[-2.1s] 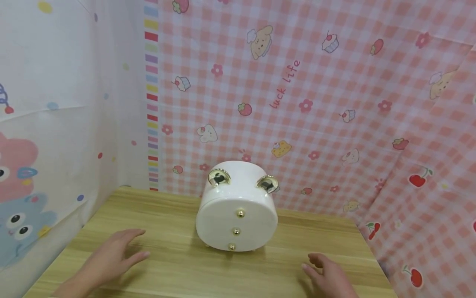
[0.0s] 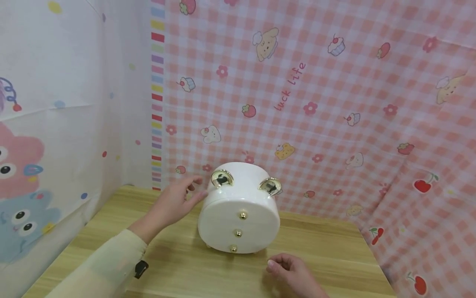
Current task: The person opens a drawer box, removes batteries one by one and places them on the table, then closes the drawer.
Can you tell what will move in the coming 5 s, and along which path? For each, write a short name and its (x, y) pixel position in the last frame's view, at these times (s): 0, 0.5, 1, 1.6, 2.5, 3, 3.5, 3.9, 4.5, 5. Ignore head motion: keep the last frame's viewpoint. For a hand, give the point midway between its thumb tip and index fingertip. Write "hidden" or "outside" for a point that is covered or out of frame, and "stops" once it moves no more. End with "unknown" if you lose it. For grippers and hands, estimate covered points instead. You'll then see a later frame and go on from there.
white top drawer with gold knob: (242, 212) (242, 212) (242, 212) (242, 211) (240, 212) (240, 214) (240, 216) (240, 218) (240, 221) (240, 224)
left hand: (206, 185) (218, 175) stops
right hand: (267, 258) (249, 250) (237, 224) (237, 214) (236, 213) (236, 216) (236, 219) (236, 222) (235, 227) (235, 232)

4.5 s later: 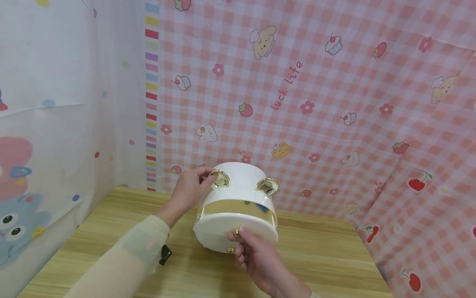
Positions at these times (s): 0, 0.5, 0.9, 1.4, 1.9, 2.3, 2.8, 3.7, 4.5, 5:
white top drawer with gold knob: (237, 222) (237, 225) (236, 228) (235, 230) (235, 234) stops
green and gold battery: (247, 203) (247, 203) (247, 203) (247, 203) (247, 203) (247, 203) (247, 203) hidden (263, 228) (275, 218)
right hand: (232, 228) (232, 233) (231, 238) (230, 244) (229, 249) (229, 250) unknown

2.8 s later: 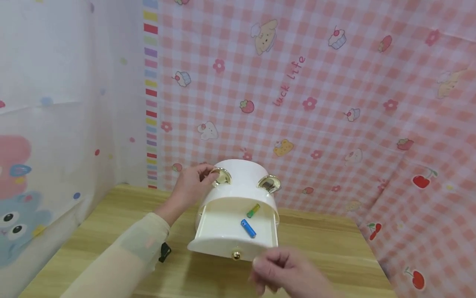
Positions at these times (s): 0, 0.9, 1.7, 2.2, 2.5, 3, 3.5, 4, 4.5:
green and gold battery: (254, 210) hidden (266, 226) (278, 217) (298, 217) (284, 271) (246, 289) (256, 291) (281, 280)

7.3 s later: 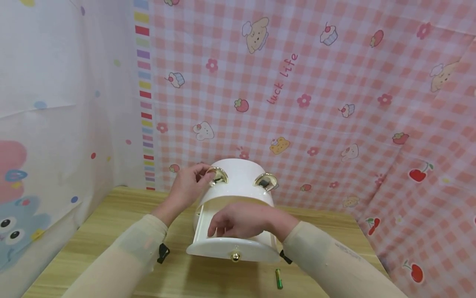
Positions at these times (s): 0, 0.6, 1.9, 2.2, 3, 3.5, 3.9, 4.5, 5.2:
blue battery: hidden hidden hidden (220, 236) (235, 210) (289, 208) (301, 242) (292, 274) (290, 277)
right hand: (217, 234) (212, 242) (224, 236) (218, 235) (236, 208) (286, 204) (295, 236) (288, 267) (287, 275)

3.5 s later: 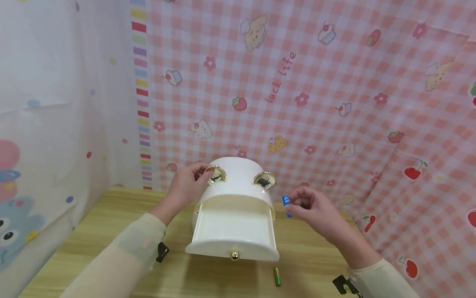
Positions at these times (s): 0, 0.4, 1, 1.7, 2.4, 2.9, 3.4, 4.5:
blue battery: (287, 206) (298, 239) (290, 271) (288, 274) (288, 279) (291, 275) (284, 274) (283, 276)
right hand: (284, 202) (293, 233) (286, 265) (285, 273) (281, 275) (283, 270) (276, 268) (267, 274)

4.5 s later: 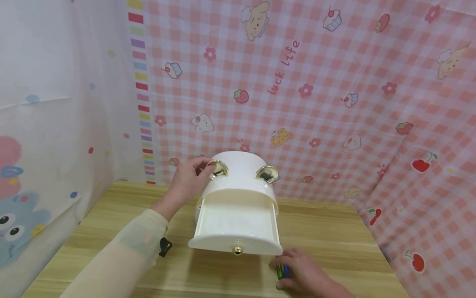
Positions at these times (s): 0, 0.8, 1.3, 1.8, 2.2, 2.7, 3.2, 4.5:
white top drawer with gold knob: (237, 227) (237, 227) (237, 227) (237, 227) (237, 227) (237, 227) (237, 228) (239, 202)
right hand: (271, 268) (275, 270) (276, 273) (275, 272) (275, 272) (265, 271) (239, 253) (238, 215)

